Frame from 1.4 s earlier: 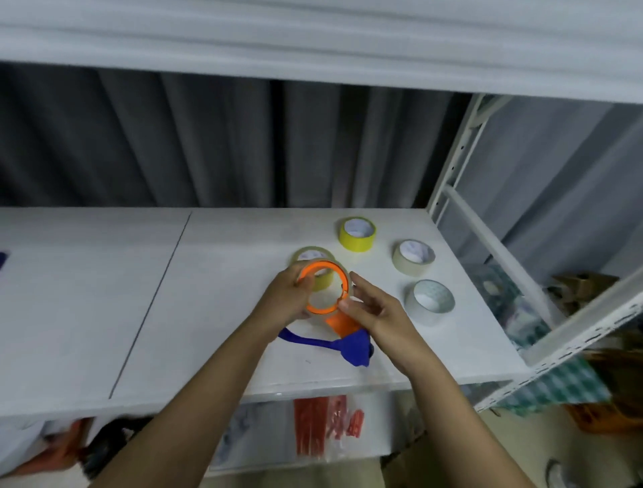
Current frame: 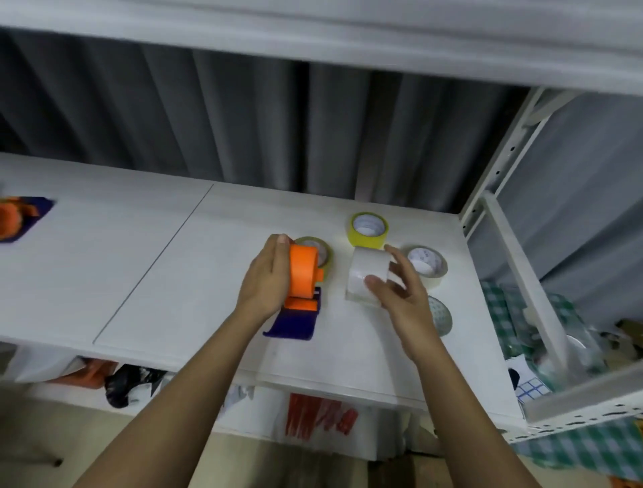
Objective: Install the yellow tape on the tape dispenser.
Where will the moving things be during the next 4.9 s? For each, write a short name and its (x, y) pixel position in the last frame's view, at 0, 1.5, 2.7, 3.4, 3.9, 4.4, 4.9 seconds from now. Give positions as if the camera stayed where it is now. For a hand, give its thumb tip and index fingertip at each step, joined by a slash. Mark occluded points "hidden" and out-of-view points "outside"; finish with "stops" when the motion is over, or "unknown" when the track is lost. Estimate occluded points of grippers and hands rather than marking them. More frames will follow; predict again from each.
blue and orange tape dispenser: (299, 292) (323, 312) (324, 334) (321, 309) (307, 324) (301, 344) (298, 356)
translucent yellow tape roll: (315, 256) (370, 291) (353, 292) (332, 280) (317, 287) (307, 307) (306, 320)
left hand: (282, 233)/(298, 249) (309, 250)/(324, 263) (331, 263)/(337, 256) (308, 243)/(321, 250) (303, 248)/(318, 263) (300, 308)/(300, 304) (302, 311)/(312, 295)
right hand: (366, 276)/(385, 245) (372, 283)/(377, 264) (361, 270)/(355, 259) (355, 257)/(345, 276) (334, 298)/(325, 271) (303, 344)/(310, 283) (304, 342)/(310, 288)

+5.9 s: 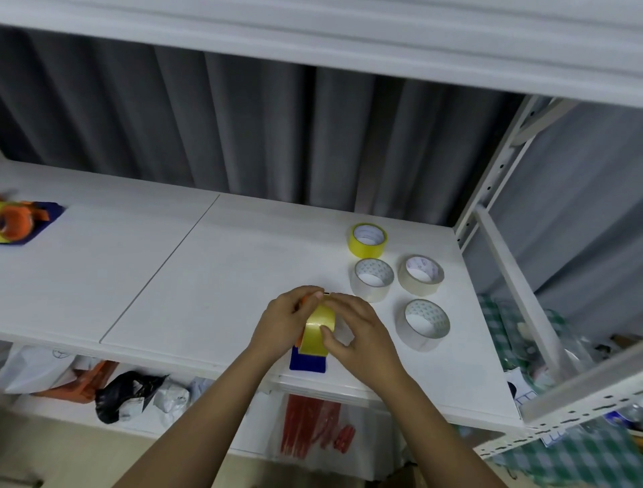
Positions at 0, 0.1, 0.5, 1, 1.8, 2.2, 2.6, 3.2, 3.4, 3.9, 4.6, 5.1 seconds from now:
blue and orange tape dispenser: (309, 354) (309, 355) (308, 322) (307, 326) (284, 353) (274, 358) (274, 358) (274, 331) (272, 332) (273, 328) (271, 355) (265, 351)
translucent yellow tape roll: (318, 327) (317, 327) (318, 333) (309, 342) (293, 330) (284, 333) (288, 328) (290, 329) (286, 329) (288, 326) (282, 326) (273, 326)
left hand: (320, 290)/(329, 291) (320, 288)/(329, 292) (319, 335)/(322, 298) (306, 309)/(320, 301) (292, 327)/(292, 286) (285, 297)/(293, 293) (287, 290)/(296, 284) (287, 317)/(295, 292) (282, 309)/(290, 290) (291, 339)/(286, 291) (275, 294)/(288, 290) (276, 314)/(282, 291)
right hand: (322, 325)/(320, 295) (321, 327)/(320, 294) (325, 303)/(320, 295) (317, 328)/(312, 309) (306, 336)/(312, 300) (297, 307)/(289, 300) (298, 330)/(296, 299) (300, 323)/(283, 326) (298, 341)/(280, 325) (300, 327)/(289, 336) (293, 336)/(275, 315) (284, 322)/(297, 292)

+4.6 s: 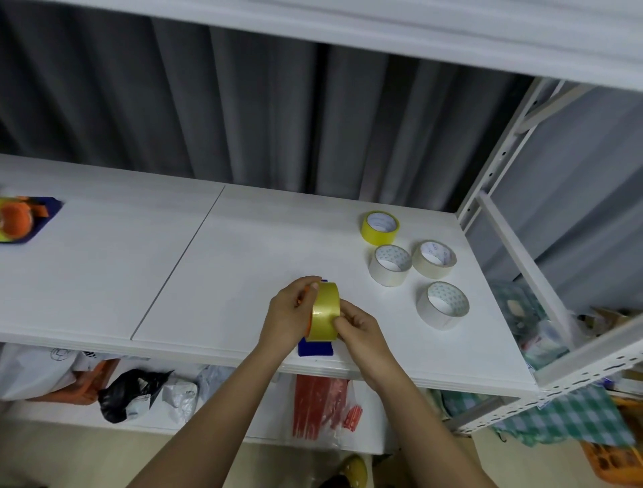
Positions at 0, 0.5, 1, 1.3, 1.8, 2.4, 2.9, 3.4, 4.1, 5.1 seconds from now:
blue and orange tape dispenser: (315, 340) (311, 337) (299, 331) (297, 329) (304, 330) (309, 334) (311, 333) (310, 332) (312, 330) (316, 336)
translucent yellow tape roll: (323, 312) (317, 313) (303, 305) (299, 304) (306, 304) (315, 306) (316, 305) (314, 307) (316, 305) (323, 305)
left hand: (314, 282)/(326, 278) (319, 301)/(323, 278) (299, 301)/(307, 273) (295, 300)/(302, 269) (302, 298)/(309, 265) (309, 303)/(318, 267) (309, 299)/(316, 264) (310, 306)/(315, 265) (314, 306)/(326, 279) (328, 277)/(331, 268)
right hand: (334, 322)/(317, 302) (326, 308)/(336, 279) (298, 313)/(307, 281) (306, 287)/(302, 283) (322, 279)/(310, 279) (326, 291)/(321, 278) (320, 306)/(322, 279) (334, 279)/(320, 287) (332, 281)/(321, 282) (326, 324)/(330, 272)

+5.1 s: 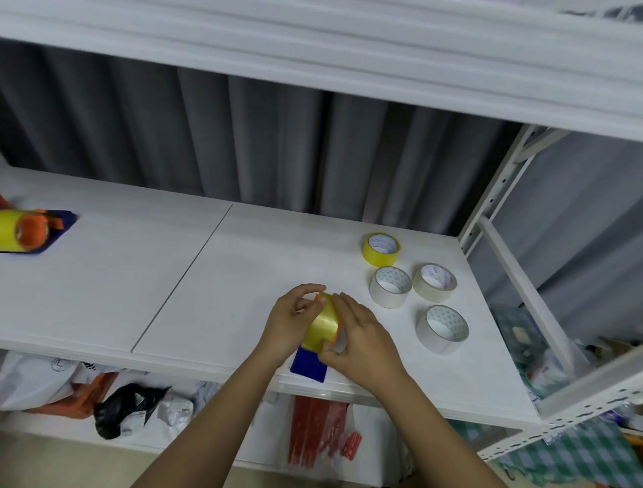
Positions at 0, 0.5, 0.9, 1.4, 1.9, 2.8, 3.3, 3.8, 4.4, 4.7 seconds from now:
blue and orange tape dispenser: (312, 355) (308, 351) (307, 355) (308, 353) (317, 347) (314, 347) (311, 348) (312, 348) (312, 333) (320, 307)
left hand: (326, 296)/(329, 288) (316, 321)/(323, 297) (317, 311)/(323, 297) (314, 304)/(325, 296) (316, 321)/(324, 292) (322, 303)/(333, 291) (318, 307)/(329, 299) (318, 307)/(328, 301) (329, 326)/(334, 287) (325, 313)/(336, 285)
right hand: (323, 344)/(329, 292) (335, 310)/(322, 312) (326, 319)/(325, 304) (320, 331)/(322, 299) (333, 320)/(333, 305) (332, 330)/(326, 293) (334, 315)/(328, 304) (333, 322)/(327, 315) (321, 316)/(330, 303) (335, 307)/(329, 296)

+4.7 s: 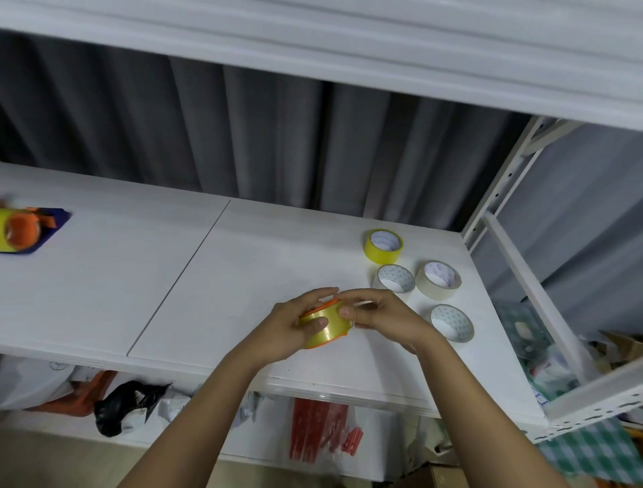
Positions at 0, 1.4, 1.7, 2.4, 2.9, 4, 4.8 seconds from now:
blue and orange tape dispenser: (321, 310) (320, 347) (318, 347) (321, 346) (320, 348) (332, 326) (330, 327)
translucent yellow tape roll: (327, 324) (325, 318) (325, 320) (325, 321) (324, 325) (332, 339) (332, 339)
left hand: (327, 317)/(338, 286) (319, 303)/(331, 286) (324, 309)/(333, 291) (316, 306)/(326, 291) (325, 313)/(331, 291) (337, 348)/(344, 310) (337, 348)/(340, 309)
right hand: (338, 310)/(331, 298) (332, 309)/(342, 295) (336, 310)/(341, 301) (324, 324)/(334, 296) (337, 317)/(337, 297) (341, 339)/(344, 317) (342, 345)/(349, 315)

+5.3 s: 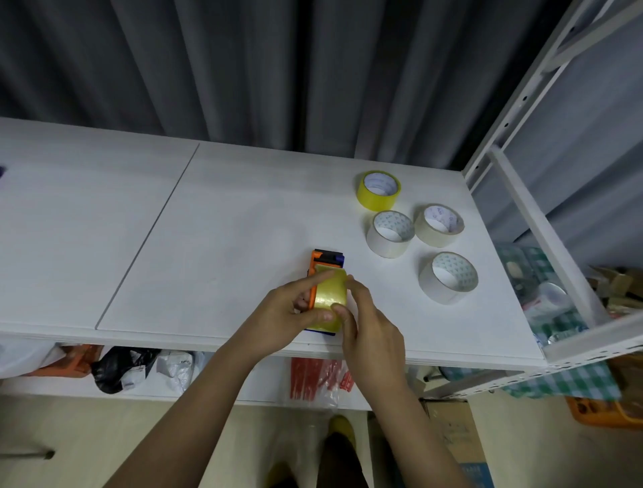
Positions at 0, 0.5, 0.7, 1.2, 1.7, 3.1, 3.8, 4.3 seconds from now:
left hand: (333, 310)/(335, 267) (332, 311)/(336, 266) (333, 311)/(337, 267) (334, 315)/(335, 270) (315, 299)/(316, 287) (317, 294)/(311, 276) (317, 295)/(306, 282) (318, 295)/(307, 280)
right hand: (339, 304)/(346, 281) (341, 314)/(340, 271) (345, 331)/(344, 285) (335, 311)/(345, 267) (314, 320)/(330, 268) stops

